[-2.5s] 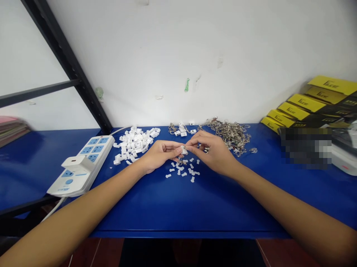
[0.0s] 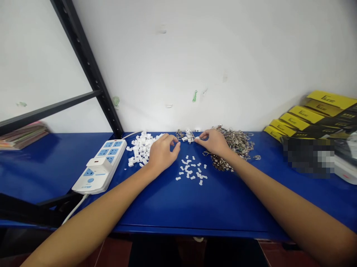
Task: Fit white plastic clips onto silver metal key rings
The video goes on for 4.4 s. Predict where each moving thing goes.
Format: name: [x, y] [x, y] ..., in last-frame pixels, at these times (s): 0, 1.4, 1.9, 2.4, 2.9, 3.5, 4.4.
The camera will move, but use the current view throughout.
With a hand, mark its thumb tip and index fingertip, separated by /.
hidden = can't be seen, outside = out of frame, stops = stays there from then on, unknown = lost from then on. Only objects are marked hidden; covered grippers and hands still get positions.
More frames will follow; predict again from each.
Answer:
white plastic clip: hidden [181, 145] [194, 157] [193, 145] [189, 146] stops
silver metal key ring: [206, 154] [206, 154] [206, 154] [206, 154] [206, 154] [207, 152] [195, 145]
left hand: [179, 142]/[178, 142] [180, 148]/[176, 148] [194, 157]/[193, 157] [196, 147]/[195, 146] [192, 144]/[191, 145] [192, 147]/[189, 141] [192, 149]/[191, 143]
right hand: [194, 139]/[200, 139] [213, 138]/[214, 141] [198, 157]/[197, 161] [196, 148]/[195, 148] [208, 140]/[210, 145] [205, 145]/[211, 148] [193, 147]/[195, 150]

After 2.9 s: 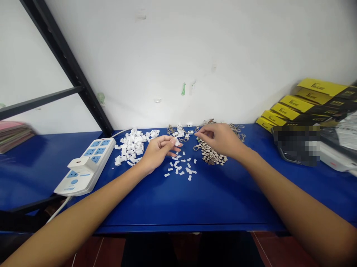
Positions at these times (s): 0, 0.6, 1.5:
silver metal key ring: [196, 148] [197, 148] [180, 141]
right hand: [197, 135]/[199, 140] [195, 140]/[201, 143] [179, 144]/[182, 146]

